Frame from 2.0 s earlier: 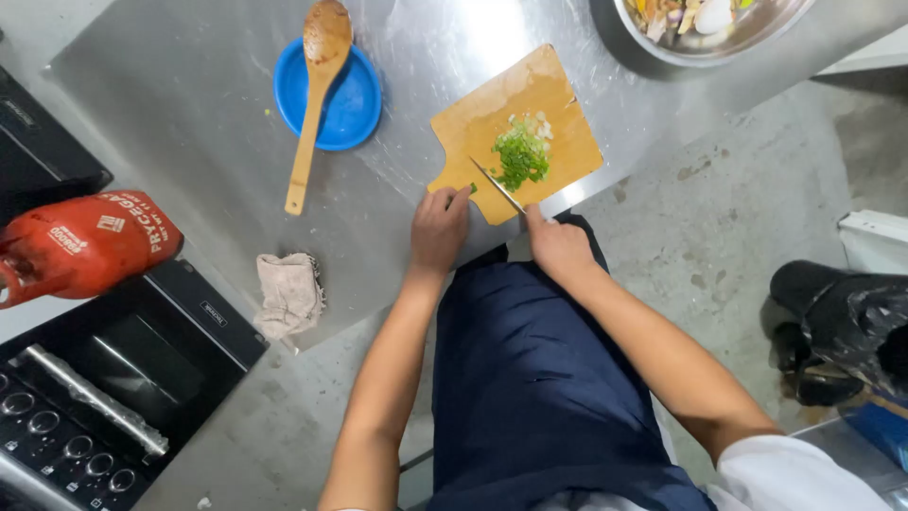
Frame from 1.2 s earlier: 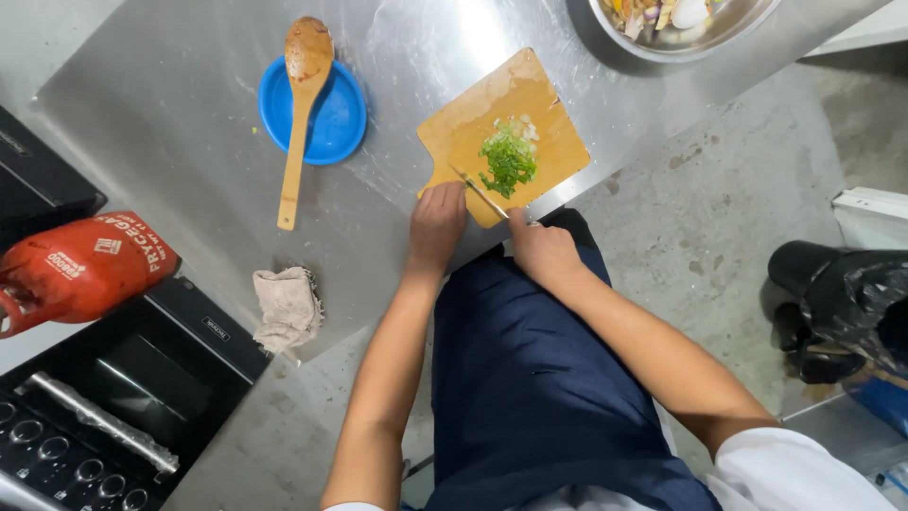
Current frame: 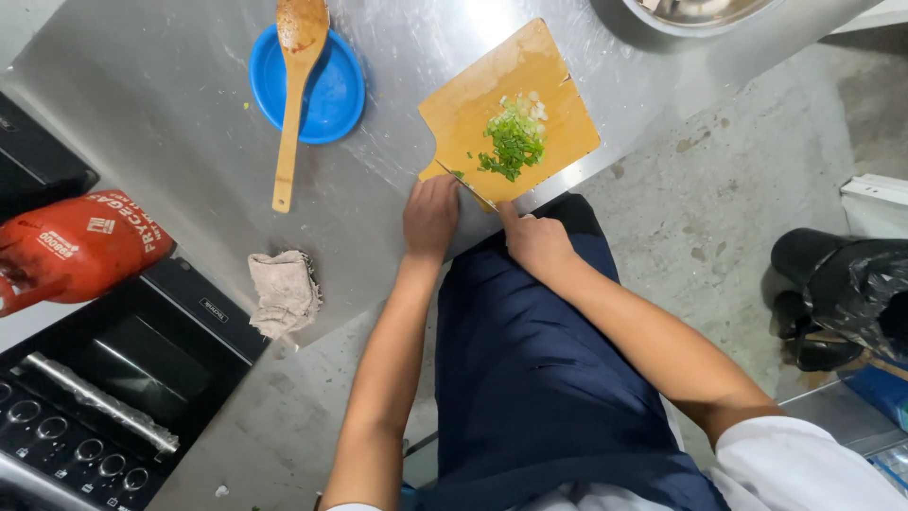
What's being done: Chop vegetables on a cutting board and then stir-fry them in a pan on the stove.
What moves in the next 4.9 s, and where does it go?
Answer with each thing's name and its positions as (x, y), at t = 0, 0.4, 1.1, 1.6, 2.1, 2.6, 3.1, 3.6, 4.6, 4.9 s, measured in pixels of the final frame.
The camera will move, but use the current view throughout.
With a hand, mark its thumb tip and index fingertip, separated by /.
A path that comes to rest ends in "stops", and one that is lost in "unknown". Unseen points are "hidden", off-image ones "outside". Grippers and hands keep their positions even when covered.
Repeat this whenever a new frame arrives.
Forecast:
yellow wooden cutting board: (509, 114) (509, 114) (509, 114) (509, 114) (509, 114) (509, 141) (468, 219) (413, 325) (350, 492) outside
knife with orange handle: (480, 197) (499, 180) (610, 197) (614, 108) (579, 61) (589, 70) (525, 87) (419, 76) (366, 144) (366, 144)
chopped green onions: (514, 138) (514, 138) (515, 152) (516, 159) (516, 159) (516, 176) (473, 247) (416, 342) outside outside
left hand: (455, 183)/(453, 180) (461, 182)/(464, 164) (513, 194)/(501, 157) (431, 194)/(402, 190) (448, 231)/(416, 224) (467, 203)/(443, 204) (443, 291)/(441, 276) (437, 397)/(432, 377) outside outside
right hand: (514, 228)/(507, 206) (520, 212)/(534, 204) (642, 250)/(658, 223) (647, 136)/(639, 134) (595, 107)/(605, 84) (573, 141)/(592, 113) (539, 147)/(546, 111) (453, 114)/(433, 84) (224, 427)/(213, 424) outside

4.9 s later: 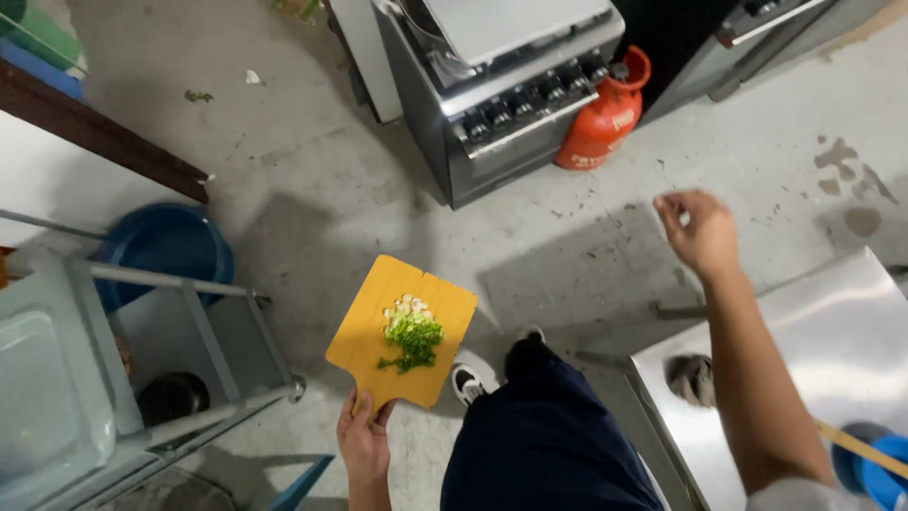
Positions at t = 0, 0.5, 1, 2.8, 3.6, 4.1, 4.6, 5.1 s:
yellow wooden cutting board: (402, 332) (351, 270) (326, 234) hidden (582, 258) (588, 259) (596, 262) (569, 249)
wooden spoon: (865, 451) (865, 451) (865, 451) (865, 451) (865, 451) (865, 451) outside outside
rectangular metal lid with knob: (511, 17) (511, 17) (516, 16) outside outside outside stops
chopped green onions: (411, 334) (358, 263) (334, 225) hidden (576, 265) (582, 266) (591, 269) (570, 258)
left hand: (363, 393)/(366, 379) (333, 328)/(335, 318) (304, 287)/(309, 281) unknown
right hand: (658, 202)/(664, 202) outside outside outside outside outside outside (880, 481)/(880, 495)

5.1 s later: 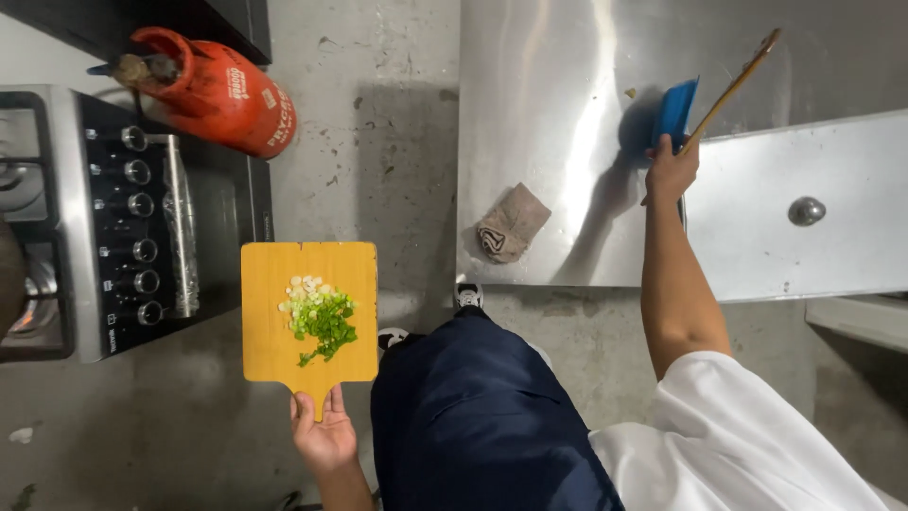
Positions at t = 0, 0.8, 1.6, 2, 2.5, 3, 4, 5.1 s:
yellow wooden cutting board: (309, 314) (221, 350) outside outside outside outside outside (616, 281)
wooden spoon: (728, 94) (310, 213) outside outside outside outside outside (750, 313)
small blue plastic bowl: (674, 116) (586, 137) stops
chopped green onions: (321, 315) (289, 310) outside outside stops
left hand: (298, 397)/(298, 375) (242, 434)/(240, 416) outside outside outside outside outside (543, 251)/(538, 237)
right hand: (662, 133)/(674, 135) (481, 159)/(484, 159) outside outside outside outside outside (668, 321)/(689, 324)

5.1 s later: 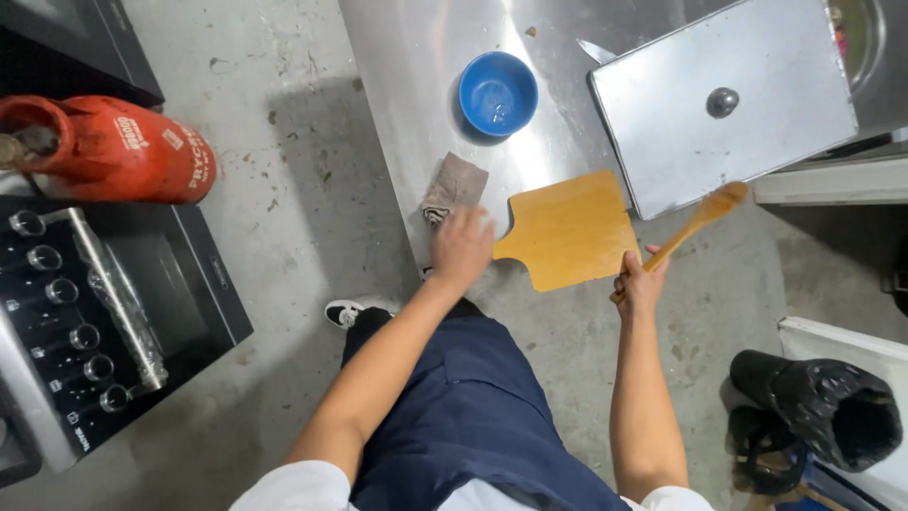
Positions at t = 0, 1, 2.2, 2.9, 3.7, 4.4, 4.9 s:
yellow wooden cutting board: (570, 231) (459, 256) hidden hidden hidden hidden hidden
wooden spoon: (681, 237) (236, 171) outside outside outside outside outside
beige cloth rag: (454, 189) (229, 436) outside outside outside outside outside
left hand: (492, 226)/(484, 213) (210, 463)/(199, 448) outside outside outside outside outside
right hand: (629, 254)/(649, 250) (288, 216)/(290, 215) outside outside outside outside outside

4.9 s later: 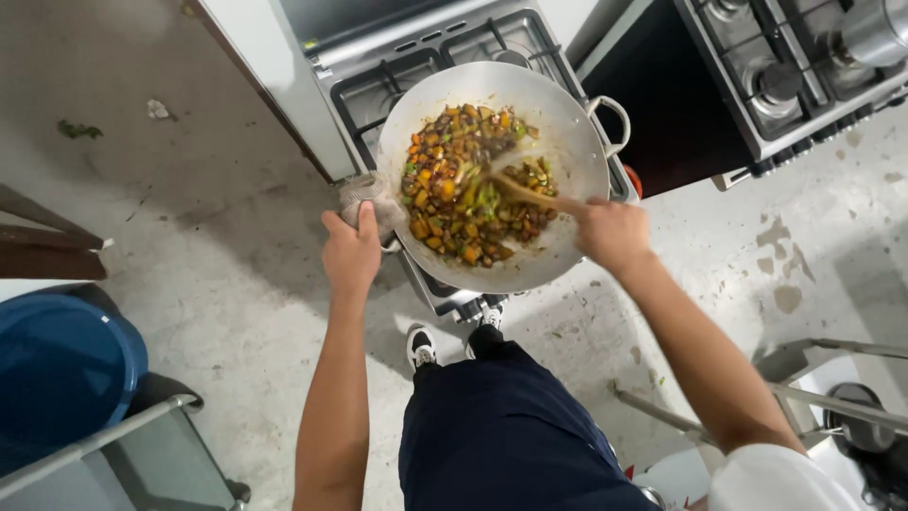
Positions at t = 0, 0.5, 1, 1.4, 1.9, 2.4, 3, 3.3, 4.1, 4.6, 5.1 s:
wooden spoon: (531, 196) (494, 153) (465, 247) (531, 284) (597, 255) (562, 178) (547, 117) (464, 142) (517, 206) (537, 185) (492, 234)
right hand: (591, 220)/(558, 200) (549, 161)/(525, 150) (528, 290)/(498, 251) (597, 307)/(553, 282) (653, 268)/(608, 245) (640, 204)/(602, 183) (619, 122)/(586, 112) (522, 118)/(492, 126) (588, 227)/(553, 211) (600, 214)/(575, 194) (550, 258)/(523, 234)

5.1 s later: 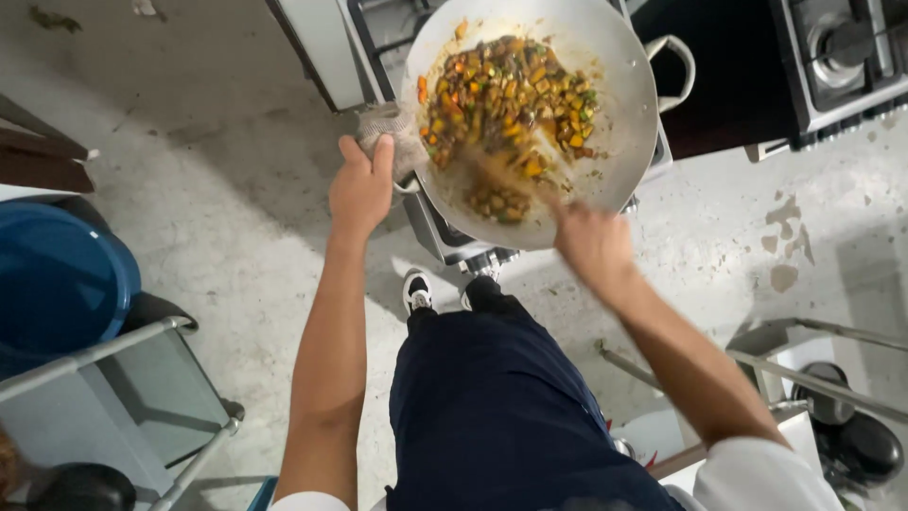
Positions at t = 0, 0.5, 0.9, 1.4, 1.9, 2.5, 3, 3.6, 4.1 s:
wooden spoon: (518, 182) (563, 189) (586, 110) (601, 182) (579, 187) (582, 180) (577, 186) (572, 185) (582, 194)
right hand: (578, 214)/(552, 185) (639, 231)/(606, 204) (643, 162)/(628, 143) (687, 219)/(662, 208) (651, 220)/(621, 204) (658, 214)/(628, 198) (648, 219)/(617, 198) (633, 221)/(607, 194) (641, 225)/(619, 200)

